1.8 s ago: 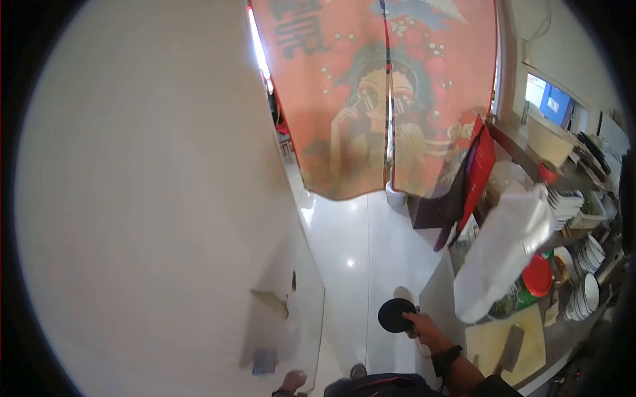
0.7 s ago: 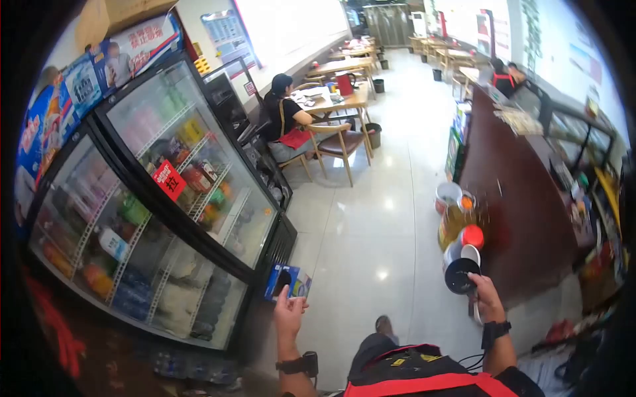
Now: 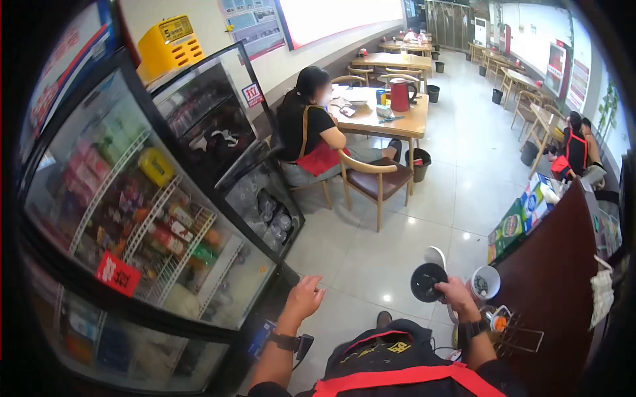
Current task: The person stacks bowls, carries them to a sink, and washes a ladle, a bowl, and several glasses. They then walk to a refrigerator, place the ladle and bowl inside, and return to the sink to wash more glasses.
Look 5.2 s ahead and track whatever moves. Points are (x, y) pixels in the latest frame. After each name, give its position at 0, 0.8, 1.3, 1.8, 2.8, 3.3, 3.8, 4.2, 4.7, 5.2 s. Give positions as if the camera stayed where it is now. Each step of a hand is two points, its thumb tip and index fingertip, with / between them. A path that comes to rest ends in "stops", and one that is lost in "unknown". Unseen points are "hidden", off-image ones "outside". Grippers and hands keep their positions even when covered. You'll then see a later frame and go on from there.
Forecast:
small black bowl: (428, 283) (349, 151) (321, 130) (234, 127) (211, 144) (211, 144) (211, 144) hidden hidden hidden
white ladle: (436, 261) (342, 131) (312, 117) (240, 117) (223, 135) (220, 138) (221, 124) hidden hidden hidden
black-framed glass cabinet door: (212, 119) (212, 119) (219, 119) (177, 166) (175, 189) (179, 168) (184, 170) (221, 133) hidden hidden
left hand: (322, 290)/(319, 277) (290, 131)/(282, 117) (289, 141)/(287, 134) (291, 182)/(286, 175) (290, 204)/(284, 203) (296, 181)/(284, 182) (300, 175)/(289, 179) (292, 177)/(279, 170) (401, 305)/(402, 307) (440, 320)/(443, 319)
right hand: (436, 286)/(433, 285) (352, 144)/(352, 146) (324, 124)/(324, 126) (241, 121)/(243, 123) (226, 131)/(227, 131) (221, 137)/(220, 135) (228, 126)/(226, 129) (270, 193)/(272, 195) (288, 310)/(290, 308) outside

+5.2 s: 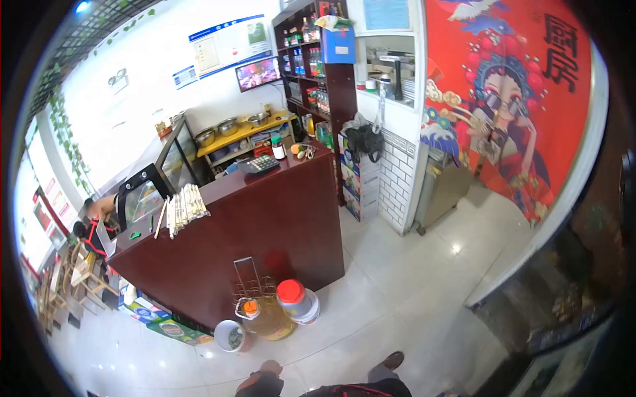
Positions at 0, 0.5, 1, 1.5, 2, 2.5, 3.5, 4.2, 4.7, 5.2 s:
red printed doorway curtain: (502, 109) (502, 109) (482, 93) hidden hidden hidden hidden hidden hidden hidden
left hand: (282, 372)/(278, 370) (359, 312)/(356, 310) (421, 219)/(418, 222) (454, 197)/(453, 199) (483, 176)/(482, 179) (505, 150)/(503, 153) (524, 148)/(524, 148) (572, 159)/(573, 160) (590, 166)/(592, 166) (600, 177)/(602, 178)
right hand: (461, 374)/(460, 375) (479, 200)/(480, 194) (531, 135)/(531, 134) (554, 139)/(554, 139) (541, 133)/(539, 135) (548, 128)/(547, 130) (571, 148)/(570, 150) (588, 169)/(588, 171) (594, 171)/(597, 173) (600, 178)/(603, 179)

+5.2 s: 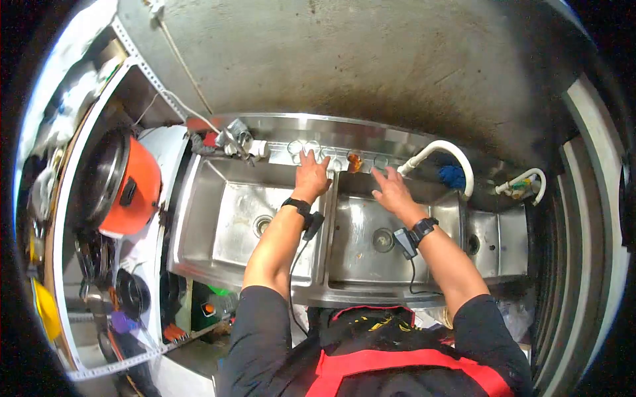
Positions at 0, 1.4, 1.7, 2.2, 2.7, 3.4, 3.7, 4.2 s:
bunch of clear drinking glasses: (312, 153) (375, 201) (373, 232) (353, 242) (363, 245) stops
clear drinking glass: (355, 162) (420, 215) (420, 240) (413, 247) (410, 238) (231, 296) (230, 307) (237, 295)
green-tinted drinking glass: (381, 163) (407, 225) (411, 244) (405, 253) (411, 247) stops
left hand: (328, 180)/(328, 158) (366, 194)/(374, 197) (377, 235)/(371, 232) (359, 252)/(358, 246) (338, 273)/(335, 262) (217, 320)/(216, 318) (207, 307)/(205, 304) (222, 297)/(216, 286)
right hand: (376, 194)/(375, 169) (432, 213)/(421, 217) (415, 239)/(415, 244) (407, 260)/(405, 257) (407, 245)/(409, 242) (223, 310)/(217, 291) (227, 316)/(225, 303) (234, 300)/(232, 288)

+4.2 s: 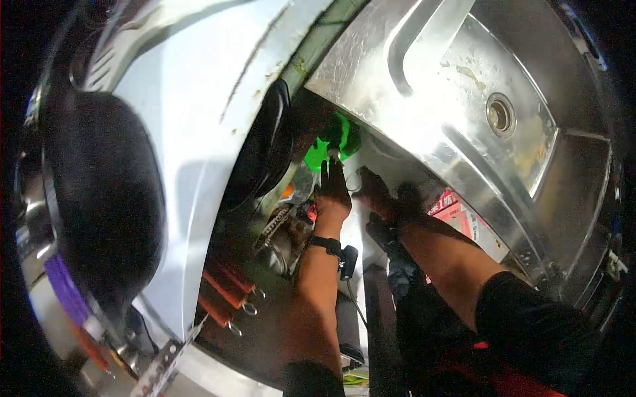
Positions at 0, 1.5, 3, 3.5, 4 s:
clear drinking glass: (356, 184) (425, 289) hidden hidden hidden
left hand: (340, 185)/(336, 159) (385, 278)/(379, 266) unknown
right hand: (352, 195)/(358, 170) (421, 316)/(417, 273) unknown

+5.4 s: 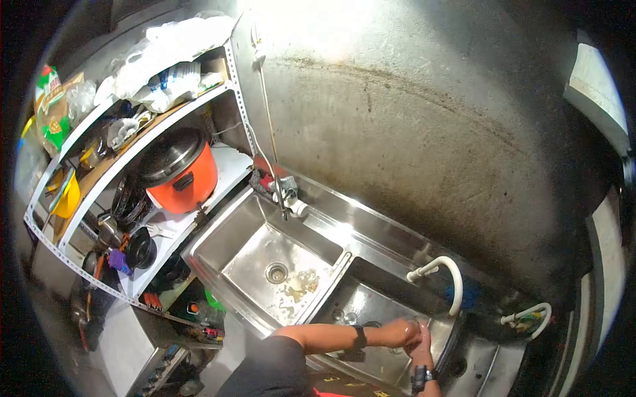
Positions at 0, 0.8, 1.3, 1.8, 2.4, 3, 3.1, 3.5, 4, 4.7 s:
clear drinking glass: (414, 332) (402, 335) (409, 350) (408, 349) (412, 343) (410, 342) (410, 342) hidden hidden hidden
green-tinted drinking glass: (398, 348) (398, 348) (398, 348) (398, 348) (393, 348) (401, 352) (401, 351) (405, 343) (395, 344) (413, 330)
left hand: (418, 340)/(413, 335) (410, 341)/(401, 341) (413, 353)/(412, 353) (394, 353)/(394, 352) (394, 355)/(394, 355) (396, 350)/(396, 347) (399, 351)/(397, 348) (408, 347)/(399, 345) (383, 348)/(384, 343) (399, 341)/(407, 334)
right hand: (419, 323)/(414, 324) (411, 332)/(404, 334) (419, 349)/(415, 351) (408, 351)/(414, 347) (406, 347)/(418, 338) (404, 344)/(398, 346) (402, 342)/(395, 343) (409, 330)/(402, 333) (400, 329)/(396, 331) (422, 315)/(415, 317)

